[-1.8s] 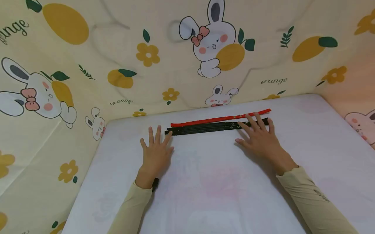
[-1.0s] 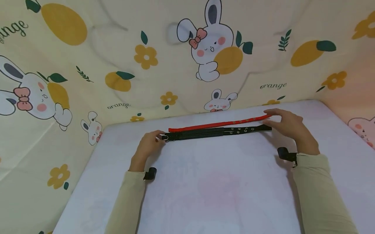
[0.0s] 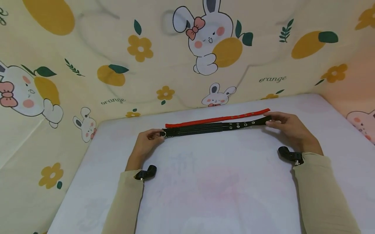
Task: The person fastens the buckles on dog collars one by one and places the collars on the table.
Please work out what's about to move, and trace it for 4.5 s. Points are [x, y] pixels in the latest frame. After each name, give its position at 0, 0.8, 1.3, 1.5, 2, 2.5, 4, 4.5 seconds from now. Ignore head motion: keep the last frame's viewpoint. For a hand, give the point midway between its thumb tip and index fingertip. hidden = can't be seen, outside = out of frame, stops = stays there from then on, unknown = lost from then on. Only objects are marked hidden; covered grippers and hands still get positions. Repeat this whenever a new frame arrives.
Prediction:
black dog collar with metal buckle: [214, 130] [212, 136] [213, 140] [212, 138] [210, 149] [209, 151] [204, 149] [203, 151]
left hand: [167, 135] [168, 127] [171, 119] [174, 116] [190, 126] [193, 127] [199, 125] [197, 121]
right hand: [268, 119] [257, 120] [253, 113] [246, 108] [223, 128] [218, 127] [202, 128] [212, 133]

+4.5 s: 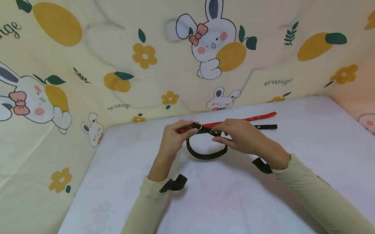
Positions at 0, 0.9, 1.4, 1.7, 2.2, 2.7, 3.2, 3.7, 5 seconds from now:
left hand: [201, 126] [197, 124] [201, 129] [202, 129] [204, 130] [211, 134] [208, 130] [204, 128] [204, 126]
right hand: [217, 138] [216, 132] [219, 138] [221, 140] [221, 137] [219, 137] [214, 133] [217, 128] [209, 127]

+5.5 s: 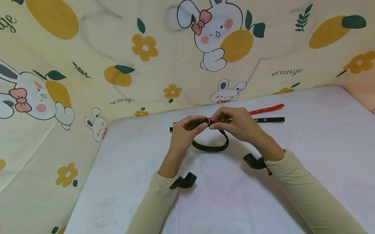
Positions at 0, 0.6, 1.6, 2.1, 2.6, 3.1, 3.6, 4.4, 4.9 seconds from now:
left hand: [210, 121] [203, 117] [202, 115] [206, 119] [209, 121] [206, 118] [210, 121] [210, 120] [214, 123]

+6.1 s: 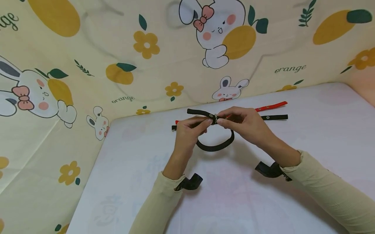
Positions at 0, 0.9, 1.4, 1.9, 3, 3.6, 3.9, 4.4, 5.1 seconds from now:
black dog collar with metal buckle: [215, 148] [214, 140] [211, 135] [216, 140] [211, 141] [212, 138] [214, 136] [214, 133] [214, 136]
left hand: [214, 120] [204, 113] [202, 110] [216, 119] [215, 119] [218, 121] [220, 121] [218, 118] [199, 109]
right hand: [220, 120] [229, 109] [230, 110] [220, 111] [223, 123] [226, 125] [229, 127] [223, 120] [224, 110]

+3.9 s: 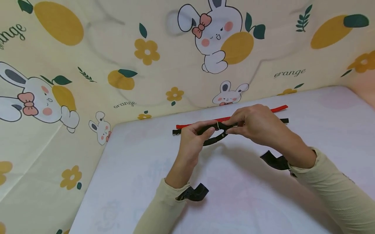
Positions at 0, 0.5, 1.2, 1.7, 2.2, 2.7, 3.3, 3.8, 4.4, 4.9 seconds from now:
black dog collar with metal buckle: [214, 140] [213, 137] [214, 140] [216, 144] [211, 145] [199, 150] [183, 160] [179, 166] stops
left hand: [219, 125] [217, 122] [199, 114] [203, 114] [201, 116] [189, 130] [174, 145] [171, 152] [170, 161] [169, 152]
right hand: [229, 131] [223, 124] [223, 114] [227, 108] [227, 115] [214, 127] [194, 142] [190, 150] [194, 153] [220, 133]

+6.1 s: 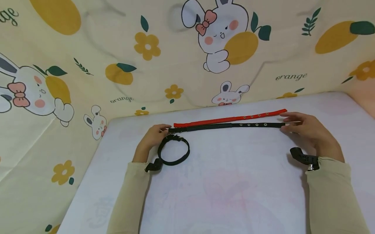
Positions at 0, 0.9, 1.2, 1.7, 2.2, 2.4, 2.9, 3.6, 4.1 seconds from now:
black dog collar with metal eyelets: [226, 126] [226, 126] [225, 126] [225, 128] [226, 124] [223, 124] [224, 129] [220, 140] [220, 142]
left hand: [173, 129] [173, 129] [173, 130] [173, 122] [169, 108] [166, 105] [170, 105] [183, 107] [190, 112]
right hand: [282, 123] [274, 121] [271, 120] [272, 114] [277, 109] [273, 108] [275, 103] [250, 106] [244, 111]

